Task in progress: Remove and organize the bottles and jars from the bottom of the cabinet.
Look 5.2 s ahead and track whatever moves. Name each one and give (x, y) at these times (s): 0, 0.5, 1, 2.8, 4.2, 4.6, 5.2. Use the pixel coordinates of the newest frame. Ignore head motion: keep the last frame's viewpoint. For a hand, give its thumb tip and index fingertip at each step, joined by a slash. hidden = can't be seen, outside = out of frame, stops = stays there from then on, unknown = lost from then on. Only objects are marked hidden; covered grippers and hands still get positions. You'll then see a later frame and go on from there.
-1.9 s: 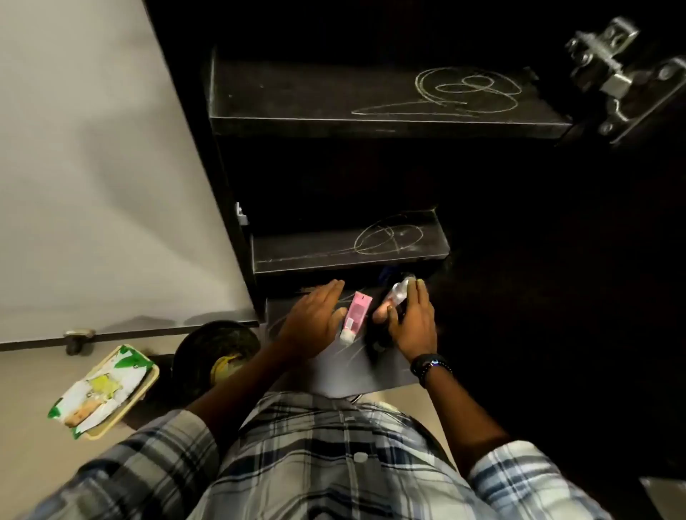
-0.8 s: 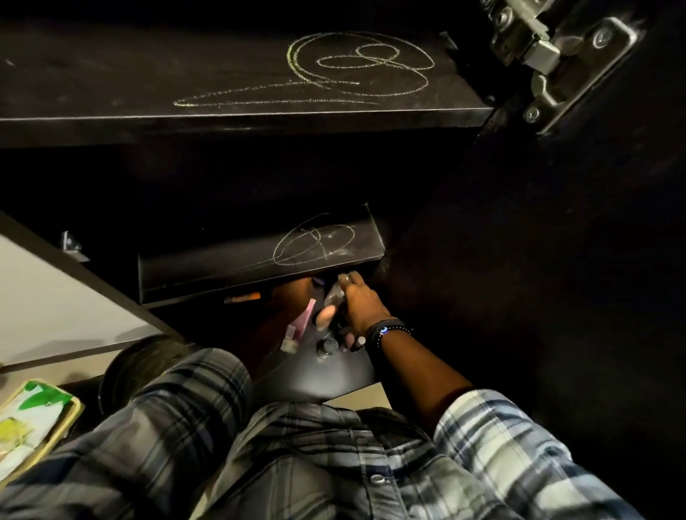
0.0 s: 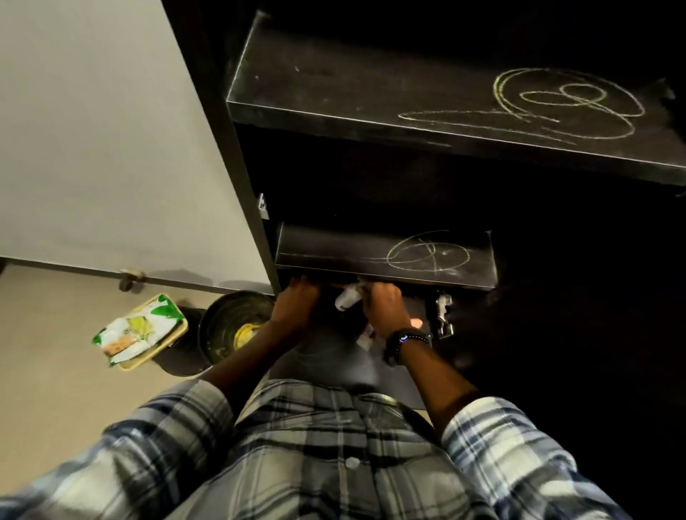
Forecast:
pink tube with white cap: (367, 339) (367, 339) (369, 336) (287, 344) (297, 332) stops
white spray bottle: (348, 297) (327, 298) stops
peach oval-topped bottle: (415, 324) (415, 324) (415, 324) (316, 329) (319, 314) stops
small bottle with dark round cap: (400, 356) (400, 356) (400, 356) (400, 356) (404, 357) (392, 354) (359, 342)
small bottle with pink cap: (423, 358) (423, 358) (423, 358) (423, 358) (426, 357) (422, 358) (361, 351)
left hand: (314, 303)/(315, 289) (307, 296)/(310, 293) (316, 328)/(325, 285) (291, 374)/(280, 363) (397, 371)/(409, 344) (393, 360)/(393, 346) (312, 349)/(314, 338)
right hand: (372, 304)/(360, 297) (330, 290)/(330, 298) (375, 293)/(374, 302) (325, 336)/(323, 335) (435, 365)/(428, 357) (435, 366)/(427, 350) (365, 348)/(365, 343)

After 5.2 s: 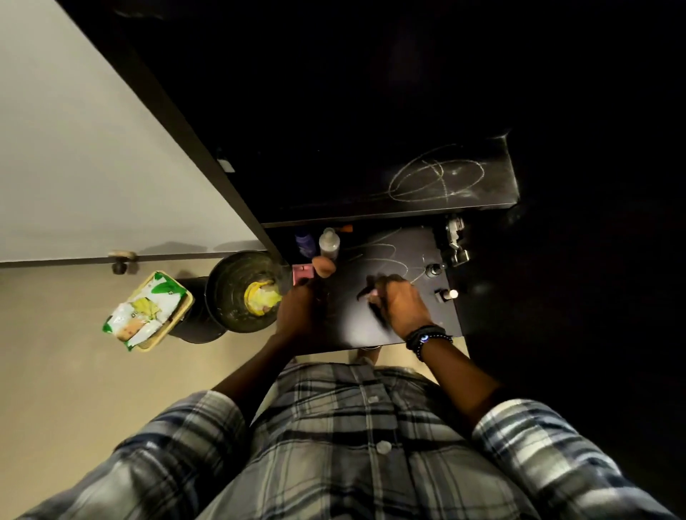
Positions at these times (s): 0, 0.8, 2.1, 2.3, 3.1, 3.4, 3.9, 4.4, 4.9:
small bottle with dark round cap: (370, 286) (321, 279) stops
small bottle with pink cap: (374, 296) (337, 278) stops
dark nail polish with white cap: (448, 295) (448, 295) (427, 277) (372, 297) (334, 311) (325, 308) stops
tiny dark labelled bottle: (434, 270) (434, 270) (417, 276) (365, 311) (305, 333) (302, 331) (302, 335) hidden hidden
left hand: (323, 304)/(323, 292) (323, 284)/(317, 271) (316, 311)/(307, 287) (321, 320)/(321, 296) (303, 343)/(299, 341) (295, 344)/(298, 343) (303, 341)/(300, 335) (216, 367)/(210, 346) (128, 387)/(113, 376)
right hand: (378, 292)/(377, 287) (340, 286)/(343, 269) (427, 284)/(422, 275) (369, 303)/(364, 286) (340, 317)/(329, 318) (335, 314)/(326, 320) (336, 310)/(320, 302) (254, 335)/(249, 317) (174, 365)/(156, 339)

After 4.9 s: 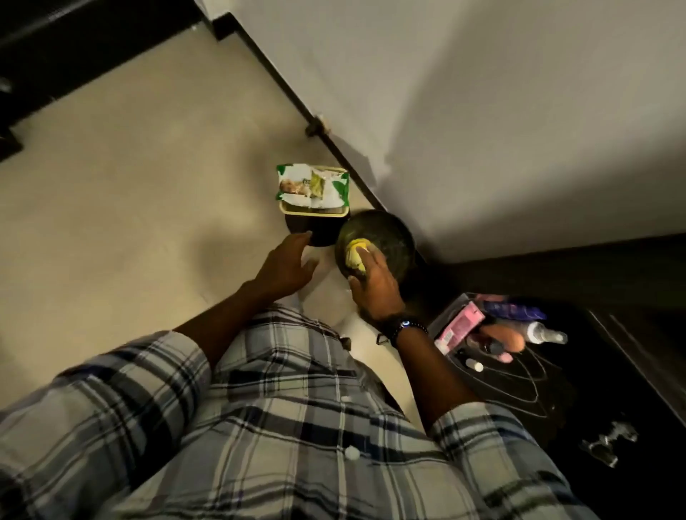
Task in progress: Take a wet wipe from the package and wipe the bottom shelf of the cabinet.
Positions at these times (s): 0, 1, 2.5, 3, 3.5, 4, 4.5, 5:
yellow wet wipe: hidden (313, 190) (321, 188) (384, 287) (451, 357) (541, 424) (558, 403) (552, 362)
left hand: (318, 259)/(308, 235) (299, 199)/(303, 190) (312, 182)/(315, 193) (377, 291)/(371, 272) (460, 332)/(459, 318) (552, 417)/(571, 395) outside outside
right hand: (353, 279)/(359, 247) (317, 197)/(317, 192) (327, 197)/(330, 186) (392, 306)/(390, 285) (458, 358)/(454, 348) (536, 433)/(553, 418) (543, 422)/(551, 402) (526, 369)/(548, 355)

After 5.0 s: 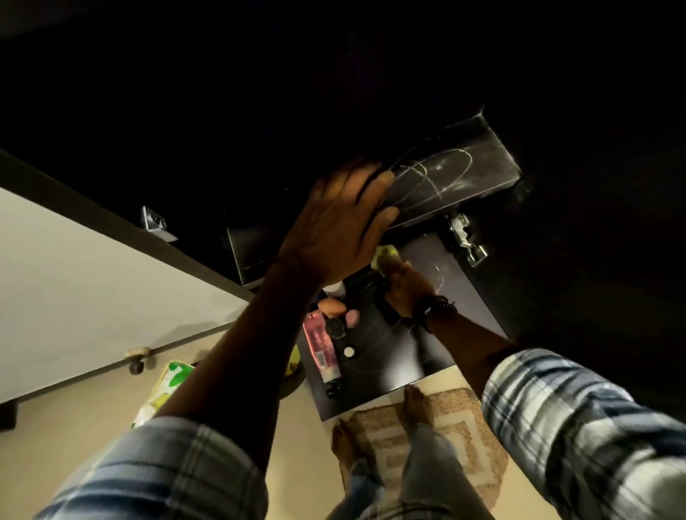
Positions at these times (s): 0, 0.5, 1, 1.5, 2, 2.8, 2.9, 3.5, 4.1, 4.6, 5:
yellow wet wipe: (386, 258) (431, 263) (451, 323) (419, 326) (369, 291) (446, 339) (454, 305) (474, 335) (439, 278) (388, 261) (432, 244)
right hand: (385, 287)/(380, 257) (426, 293)/(425, 269) (428, 355)/(444, 324) (404, 363)/(415, 326) (374, 318)/(366, 295) (439, 369)/(439, 342) (441, 330)/(448, 311) (458, 365)/(468, 343) (424, 297)/(436, 282) (387, 285)/(383, 271) (427, 270)/(429, 242)

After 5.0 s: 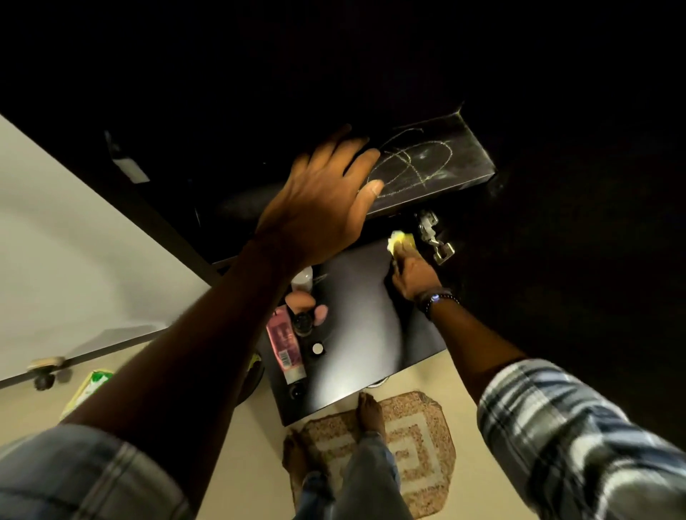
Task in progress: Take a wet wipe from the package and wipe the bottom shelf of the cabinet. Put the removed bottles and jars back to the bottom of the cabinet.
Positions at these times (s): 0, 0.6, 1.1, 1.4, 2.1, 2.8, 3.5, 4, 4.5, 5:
white spray bottle: (302, 279) (302, 279) (302, 279) (302, 279) (302, 279) (302, 279) (374, 253) (412, 241) (413, 239) (415, 235)
small orange stick tube: hidden hidden (314, 261) (314, 261) (314, 261) (314, 261) (314, 261) (314, 261) (314, 261) (342, 256)
yellow wet wipe: (401, 243) (421, 276) (417, 282) (384, 350) (370, 212) (339, 176) stops
left hand: (372, 181)/(367, 149) (374, 180)/(369, 147) (382, 191)/(378, 152) (352, 333)/(373, 295) (314, 367)/(299, 323) (290, 355)/(282, 301) (305, 286)/(310, 261) unknown
right hand: (397, 267)/(399, 240) (432, 301)/(420, 275) (425, 315)/(416, 280) (395, 374)/(379, 352) (395, 265)/(379, 233) (320, 296)/(319, 257) (387, 243)/(386, 234) (440, 232)/(428, 223) (442, 238)/(431, 211) (330, 275)/(315, 257)

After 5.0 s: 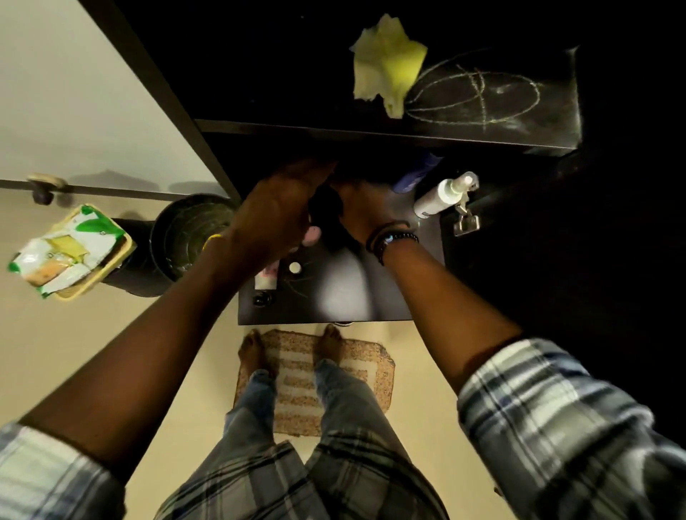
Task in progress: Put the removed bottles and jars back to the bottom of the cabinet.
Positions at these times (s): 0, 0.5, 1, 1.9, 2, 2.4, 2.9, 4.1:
pink tube with white cap: (267, 274) (267, 274) (267, 274) (267, 274) (267, 274) (267, 274) hidden (398, 244)
small orange stick tube: (357, 182) (386, 189) (370, 193) stops
peach oval-topped bottle: (294, 213) (294, 213) (294, 214) (428, 221) (437, 220) (435, 215) (422, 213) (422, 213)
small bottle with dark round cap: (283, 237) (283, 237) (290, 236) (418, 236) (426, 235) stops
small bottle with pink cap: (311, 236) (311, 236) (313, 235) (431, 238) (436, 237) (439, 233) (443, 238) (443, 238)
dark nail polish with white cap: (295, 268) (295, 268) (295, 268) (295, 268) (295, 268) (295, 268) (295, 268) (438, 271)
left hand: (307, 219)/(327, 164) (268, 225)/(286, 168) (285, 245)/(293, 181) (399, 238)/(427, 207) (407, 234)/(434, 207) (410, 241)/(435, 202) (320, 219)/(323, 178) (387, 260)/(385, 234)
right hand: (337, 199)/(329, 174) (362, 214)/(352, 180) (312, 237)/(308, 207) (430, 240)/(429, 221) (438, 237)/(438, 223) (442, 241)/(444, 227) (379, 274)/(389, 239) (444, 282)/(440, 261)

